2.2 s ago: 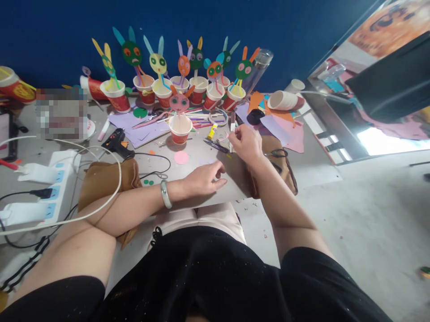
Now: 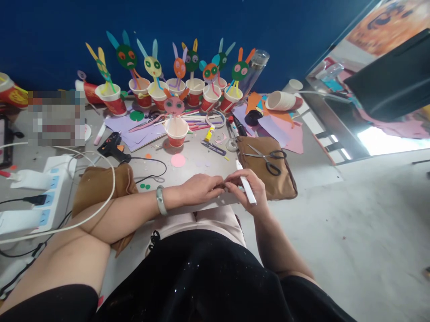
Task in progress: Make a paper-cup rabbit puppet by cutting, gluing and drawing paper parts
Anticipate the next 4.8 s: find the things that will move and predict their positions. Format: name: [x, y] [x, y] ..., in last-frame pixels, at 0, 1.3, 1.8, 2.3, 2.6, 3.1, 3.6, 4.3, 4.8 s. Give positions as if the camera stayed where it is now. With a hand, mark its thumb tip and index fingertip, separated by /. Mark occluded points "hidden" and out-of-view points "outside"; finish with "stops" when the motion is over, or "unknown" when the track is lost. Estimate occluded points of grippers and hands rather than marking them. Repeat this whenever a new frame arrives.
white marker pen: [246, 183] [220, 173] [222, 172] [233, 171] [235, 177] [224, 172] [220, 172] [227, 169] [229, 170]
left hand: [223, 191]/[220, 192] [212, 200]/[210, 180] [212, 200]/[210, 181] [213, 200]/[209, 181] [215, 195]/[210, 177] [215, 196]/[211, 178] stops
right hand: [225, 184]/[231, 179] [213, 175]/[208, 172] [215, 173]/[211, 170] [226, 167]/[223, 165] [228, 171]/[225, 170] [219, 173]/[213, 169] [215, 173]/[207, 166] [220, 167]/[213, 162] [220, 165]/[214, 157]

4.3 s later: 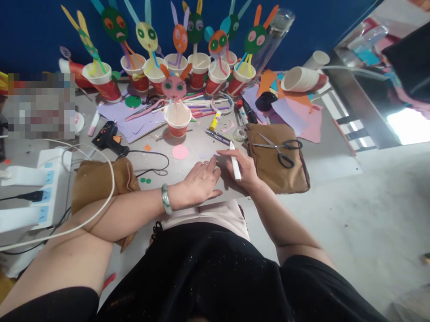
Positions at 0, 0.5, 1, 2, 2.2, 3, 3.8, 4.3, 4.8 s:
white marker pen: [234, 161] [237, 163] [230, 163] [229, 164] [230, 163] [231, 162] [243, 160] [239, 155] [240, 154]
left hand: [220, 191]/[216, 173] [220, 191]/[216, 173] [220, 191]/[217, 172] [221, 192]/[217, 172] [221, 191]/[216, 175] [225, 196]/[217, 174] stops
right hand: [226, 159]/[219, 154] [227, 158]/[219, 149] [220, 160]/[214, 151] [220, 160]/[214, 153] [220, 160]/[214, 153] [221, 158]/[215, 151] [231, 155]/[222, 148] [227, 151]/[228, 153] [225, 153]/[230, 153]

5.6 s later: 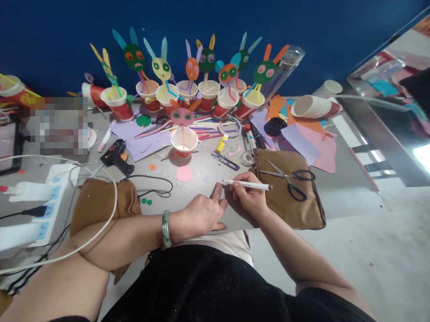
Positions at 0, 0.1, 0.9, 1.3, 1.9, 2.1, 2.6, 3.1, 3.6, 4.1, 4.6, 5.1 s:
left hand: [225, 229]/[219, 203] [225, 228]/[219, 202] [220, 238]/[217, 207] stops

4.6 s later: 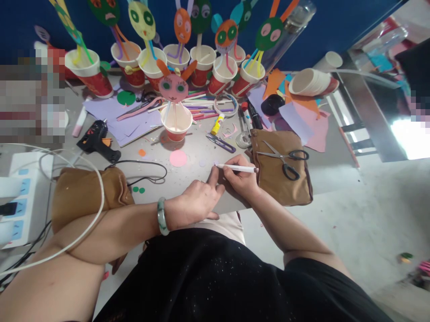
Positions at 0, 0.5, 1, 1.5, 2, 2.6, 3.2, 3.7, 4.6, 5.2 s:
right hand: [225, 166]/[227, 167] [224, 165]/[227, 167] [227, 163]/[229, 165] [227, 162]/[228, 161] [224, 162]/[225, 160] [224, 163]/[224, 158] [226, 163]/[228, 165] stops

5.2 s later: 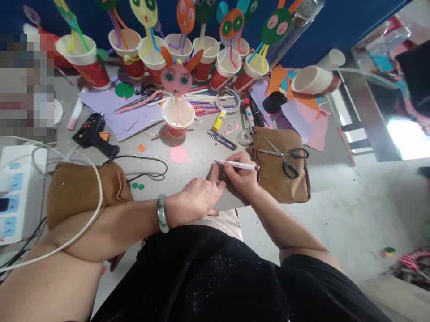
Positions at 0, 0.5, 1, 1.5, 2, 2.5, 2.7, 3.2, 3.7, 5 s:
white marker pen: [239, 165] [241, 165] [239, 165] [241, 165] [240, 164] [239, 165] [240, 165] [240, 164] [239, 164] [228, 163]
left hand: [217, 214]/[218, 184] [216, 215]/[217, 184] [217, 214]/[218, 184] [216, 214]/[217, 184] [216, 215]/[217, 184] [216, 214]/[217, 183] [216, 214]/[217, 184] [215, 213]/[218, 183] [215, 214]/[218, 183] [211, 204]/[210, 176]
right hand: [224, 162]/[227, 164] [227, 161]/[230, 164] [225, 162]/[227, 165] [227, 162]/[230, 165] [226, 161]/[229, 165] [226, 161]/[229, 164] [226, 162]/[229, 165] [226, 161]/[229, 164] [225, 160]/[228, 163] [215, 160]/[219, 162]

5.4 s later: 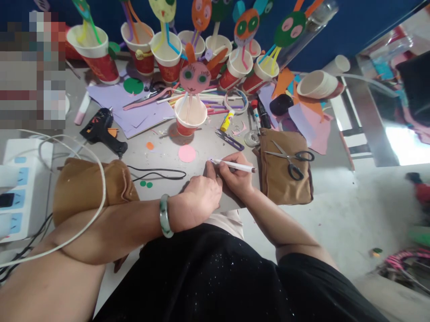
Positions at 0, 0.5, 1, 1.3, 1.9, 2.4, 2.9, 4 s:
left hand: [217, 199]/[218, 172] [216, 197]/[217, 173] [216, 200]/[218, 175] [217, 202]/[217, 173] [216, 204]/[217, 174] [210, 189]/[210, 169] [203, 182]/[207, 173] [201, 184]/[206, 173]

